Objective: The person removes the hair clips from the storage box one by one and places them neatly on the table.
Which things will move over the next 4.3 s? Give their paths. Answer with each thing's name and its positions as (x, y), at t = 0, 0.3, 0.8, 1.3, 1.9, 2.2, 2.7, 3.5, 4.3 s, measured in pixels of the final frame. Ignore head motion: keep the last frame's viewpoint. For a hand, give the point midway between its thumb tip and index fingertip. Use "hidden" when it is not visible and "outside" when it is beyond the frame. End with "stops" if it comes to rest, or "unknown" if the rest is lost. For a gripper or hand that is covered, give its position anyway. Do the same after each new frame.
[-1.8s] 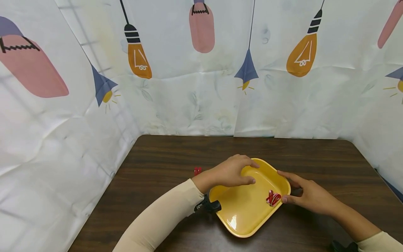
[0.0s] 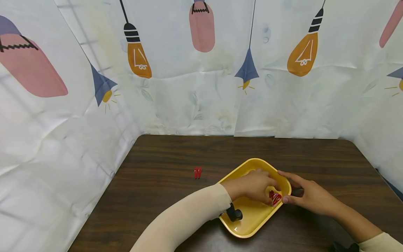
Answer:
red snap hair clip: (271, 195) (271, 195) (271, 196) (271, 196) (272, 193) (270, 188) (266, 184) (255, 176) (236, 166)
left hand: (272, 201) (271, 201) (267, 203) (268, 204) (269, 200) (266, 194) (263, 190) (252, 179) (233, 169)

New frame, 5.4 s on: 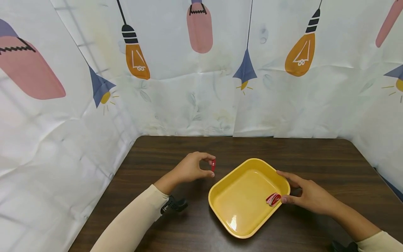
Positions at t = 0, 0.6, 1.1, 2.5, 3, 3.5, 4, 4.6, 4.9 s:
red snap hair clip: (213, 166) (205, 168) (198, 170) (192, 173) stops
left hand: (209, 168) (199, 170) (193, 173) (187, 175) (187, 175) (187, 174) (191, 170) (201, 168) (209, 169)

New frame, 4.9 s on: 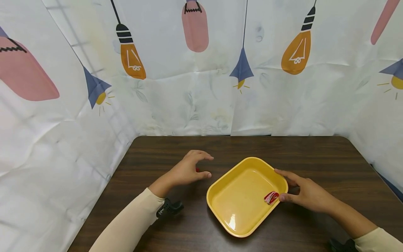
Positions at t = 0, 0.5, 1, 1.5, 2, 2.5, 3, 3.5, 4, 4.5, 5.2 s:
left hand: (206, 169) (218, 169) (230, 170) (243, 173) (253, 176) (261, 182) (267, 192) (270, 199) (270, 203) (270, 204) (269, 200)

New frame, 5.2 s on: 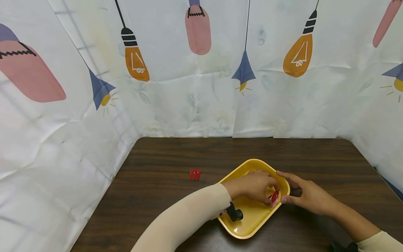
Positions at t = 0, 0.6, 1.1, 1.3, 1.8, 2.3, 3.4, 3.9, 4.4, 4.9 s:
red snap hair clip: (275, 197) (269, 187) (263, 182) (261, 180) (253, 174) (244, 169) (218, 164) (209, 165) (202, 166) (194, 169)
left hand: (271, 202) (266, 192) (260, 186) (257, 185) (249, 179) (240, 173) (213, 167) (203, 168) (195, 169) (188, 172)

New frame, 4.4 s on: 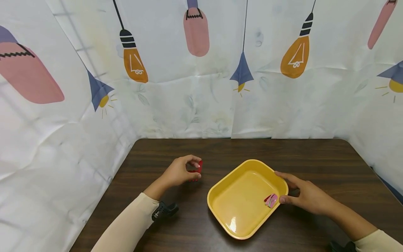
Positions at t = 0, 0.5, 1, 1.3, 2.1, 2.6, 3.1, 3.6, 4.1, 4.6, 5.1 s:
red snap hair clip: (200, 167) (193, 170) (187, 173) stops
left hand: (194, 170) (187, 173) (181, 175) (180, 175) (181, 177) (180, 177) (184, 174) (195, 170) (206, 170) (219, 169) (232, 169)

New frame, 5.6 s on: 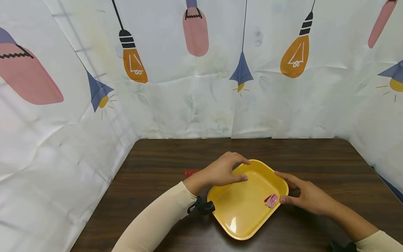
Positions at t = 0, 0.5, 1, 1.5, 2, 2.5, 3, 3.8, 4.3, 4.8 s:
pink snap hair clip: (273, 201) (273, 201) (273, 201) (273, 201) (273, 201) (273, 201) (274, 201) (273, 194) (267, 187) (260, 183)
left hand: (245, 173) (255, 180) (261, 187) (267, 198) (269, 204) (270, 207) (270, 207) (268, 199) (263, 191) (256, 185)

